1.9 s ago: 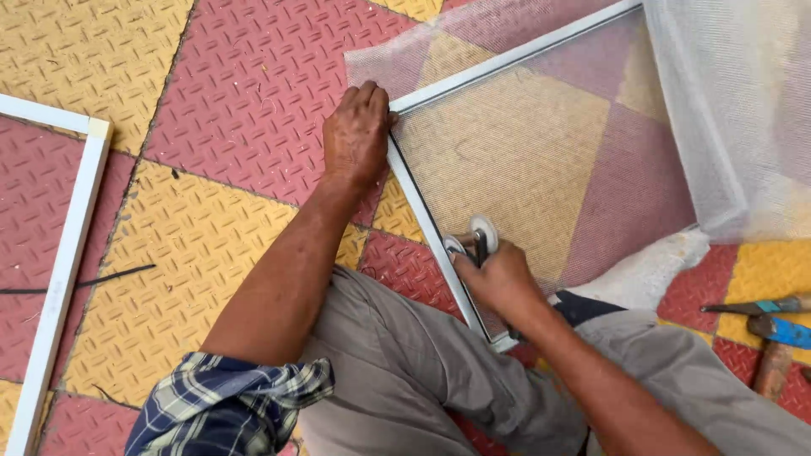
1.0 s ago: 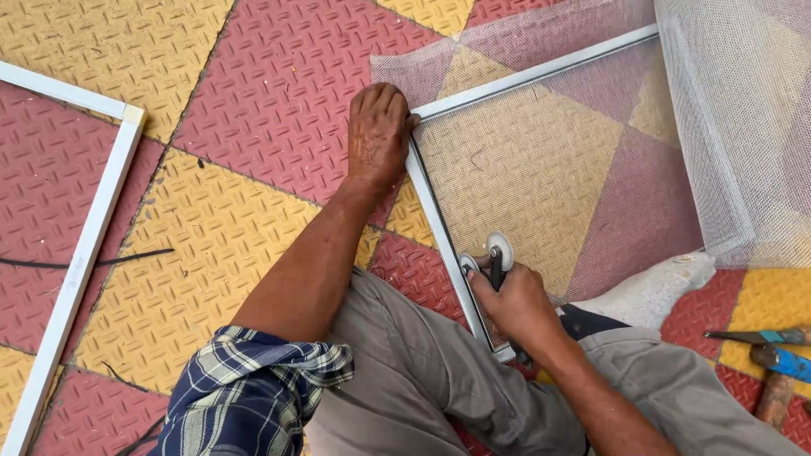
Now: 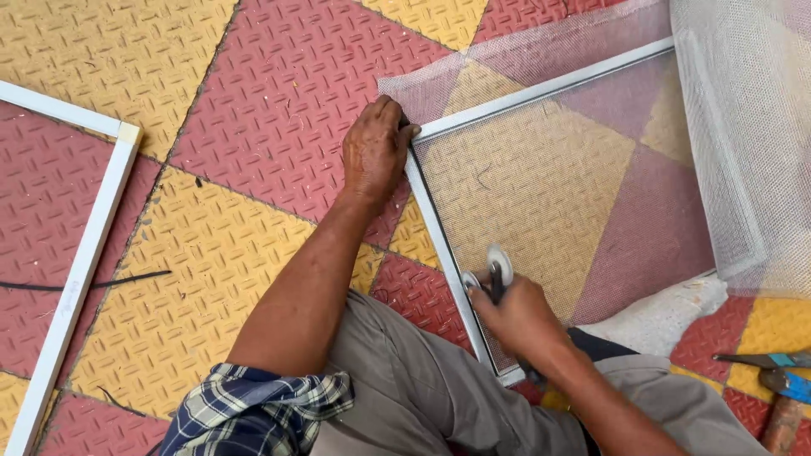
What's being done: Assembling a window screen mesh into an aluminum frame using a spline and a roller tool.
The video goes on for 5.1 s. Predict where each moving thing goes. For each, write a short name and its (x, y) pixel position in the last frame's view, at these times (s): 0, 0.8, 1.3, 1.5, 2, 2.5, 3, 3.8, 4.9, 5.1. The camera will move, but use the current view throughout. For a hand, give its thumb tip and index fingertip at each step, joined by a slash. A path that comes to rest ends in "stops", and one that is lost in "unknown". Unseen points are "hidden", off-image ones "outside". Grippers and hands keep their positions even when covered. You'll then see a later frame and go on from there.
black spline roller with two white wheels: (497, 289) (469, 217) (457, 180) (459, 192) (461, 178) (458, 156) (467, 182) (467, 212) (517, 368) (496, 331)
left hand: (414, 129)/(396, 127) (421, 125)/(400, 120) (422, 125)/(402, 120) (420, 126)/(402, 121) (422, 122)/(404, 115) (422, 114)/(406, 113) (400, 85)/(389, 92) (392, 86)/(373, 105) (404, 126)/(371, 98) (404, 129)/(371, 103)
right hand: (473, 293)/(491, 306) (445, 217)/(457, 220) (432, 178)/(446, 191) (439, 194)/(449, 201) (436, 180)/(450, 193) (430, 155)/(443, 164) (434, 177)/(447, 181) (434, 209)/(451, 208) (492, 362)/(507, 360) (479, 340)/(498, 349)

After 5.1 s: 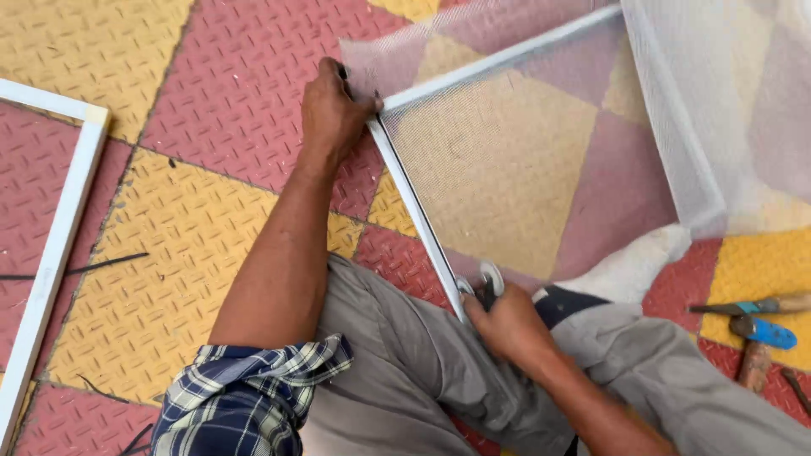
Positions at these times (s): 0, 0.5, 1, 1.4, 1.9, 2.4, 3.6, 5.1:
black spline roller with two white wheels: (488, 296) (429, 149) (408, 106) (406, 97) (499, 303) (499, 253) (479, 302) (536, 247)
left hand: (381, 103)/(347, 79) (366, 53)/(344, 64) (350, 33)/(338, 59) (354, 41)/(337, 65) (387, 99)/(342, 51) (430, 175)/(394, 106) (419, 197)/(405, 122) (386, 160)/(398, 144)
right hand: (472, 305)/(492, 315) (403, 149)/(420, 154) (383, 112)/(399, 119) (381, 107)/(399, 115) (479, 314)/(497, 314) (482, 264)/(501, 222) (483, 321)/(480, 276) (519, 253)/(527, 248)

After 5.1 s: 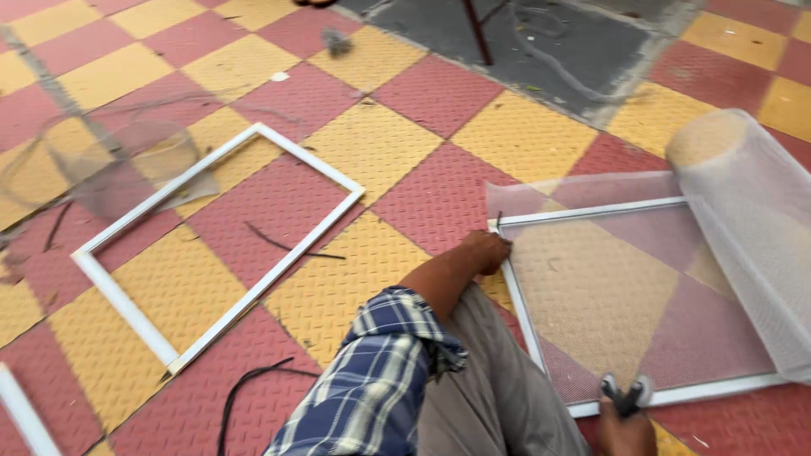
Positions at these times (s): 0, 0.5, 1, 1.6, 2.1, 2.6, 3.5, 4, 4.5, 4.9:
black spline roller with two white wheels: (625, 403) (632, 403) (638, 404) (655, 414) (675, 427) (709, 437) (749, 435) (742, 419) (633, 397) (636, 400)
long black rubber spline cord: (241, 383) (241, 383) (241, 383) (231, 376) (516, 117) (591, 328) (538, 224) (623, 293) (617, 301) (625, 306)
left hand: (485, 267)/(496, 262) (460, 318)/(464, 298) (351, 423)/(358, 379) (228, 285)/(222, 279) (492, 156)/(483, 144) (615, 259)/(604, 259) unknown

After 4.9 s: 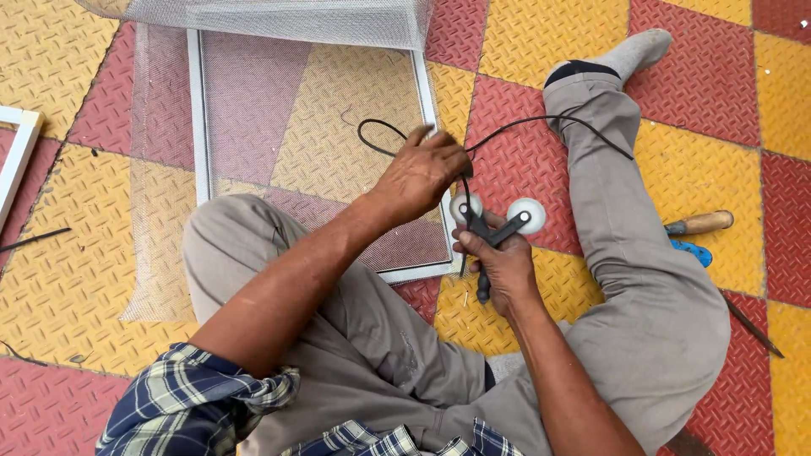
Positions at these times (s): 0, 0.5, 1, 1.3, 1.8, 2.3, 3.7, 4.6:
black spline roller with two white wheels: (490, 238) (487, 215) (509, 277) (494, 278) (488, 279) (526, 253) (506, 285) (502, 265)
left hand: (458, 173)/(465, 167) (461, 232)/(452, 213) (456, 241)/(453, 228) (455, 238)/(454, 227) (453, 238)/(455, 226) (453, 236)/(456, 224) (455, 234)/(460, 223) (525, 263)/(511, 248)
right hand: (462, 234)/(467, 213) (462, 215)/(471, 192) (492, 272)/(495, 254) (474, 272)/(478, 256) (468, 274)/(471, 260) (525, 249)/(537, 235) (482, 286)/(486, 268) (512, 292)/(510, 267)

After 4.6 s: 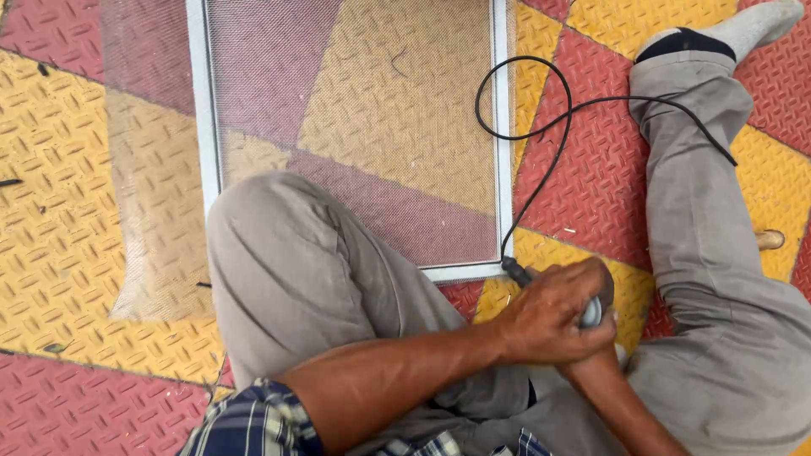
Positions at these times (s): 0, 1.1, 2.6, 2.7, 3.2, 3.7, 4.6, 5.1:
black spline roller with two white wheels: (558, 296) (601, 271) (582, 279) (581, 278) (557, 280) (558, 309) (569, 303) (567, 306)
long black rubber spline cord: (532, 133) (532, 133) (550, 138) stops
left hand: (615, 323)/(598, 300) (638, 235)/(605, 228) (572, 221)/(551, 200) (637, 225)/(585, 199) (608, 265)/(584, 241) (562, 213)/(541, 190) (515, 239)/(520, 214) (516, 233)/(520, 206)
right hand: (546, 314)/(547, 286) (548, 269)/(556, 281) (555, 272)/(546, 272) (555, 267)/(550, 271) (526, 277)/(532, 266) (529, 302)/(531, 272) (549, 302)/(545, 282) (544, 302)/(542, 281)

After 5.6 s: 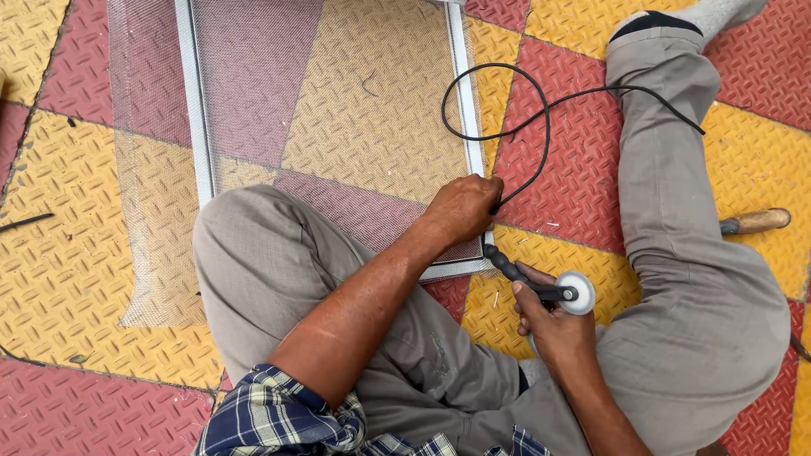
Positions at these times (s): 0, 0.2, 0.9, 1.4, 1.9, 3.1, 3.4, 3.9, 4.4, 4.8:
black spline roller with two white wheels: (539, 288) (539, 287) (553, 267) (543, 271) (539, 237) (534, 277) (522, 277) (517, 275) (507, 254) (510, 268)
left hand: (490, 225)/(489, 200) (490, 224)/(490, 200) (617, 282)/(580, 249) (577, 285)/(558, 261) (561, 211)/(542, 210) (506, 215)/(491, 192) (490, 209)/(487, 195) (485, 193)/(488, 175) (481, 167)/(483, 166) (475, 161)/(480, 159)
right hand: (516, 285)/(518, 268) (516, 285)/(518, 266) (540, 279)/(542, 266) (527, 308)/(540, 279) (518, 250)/(526, 256) (512, 271)/(513, 256) (500, 269)/(501, 258) (490, 255)/(502, 260) (482, 248)/(495, 249) (482, 252)/(495, 252)

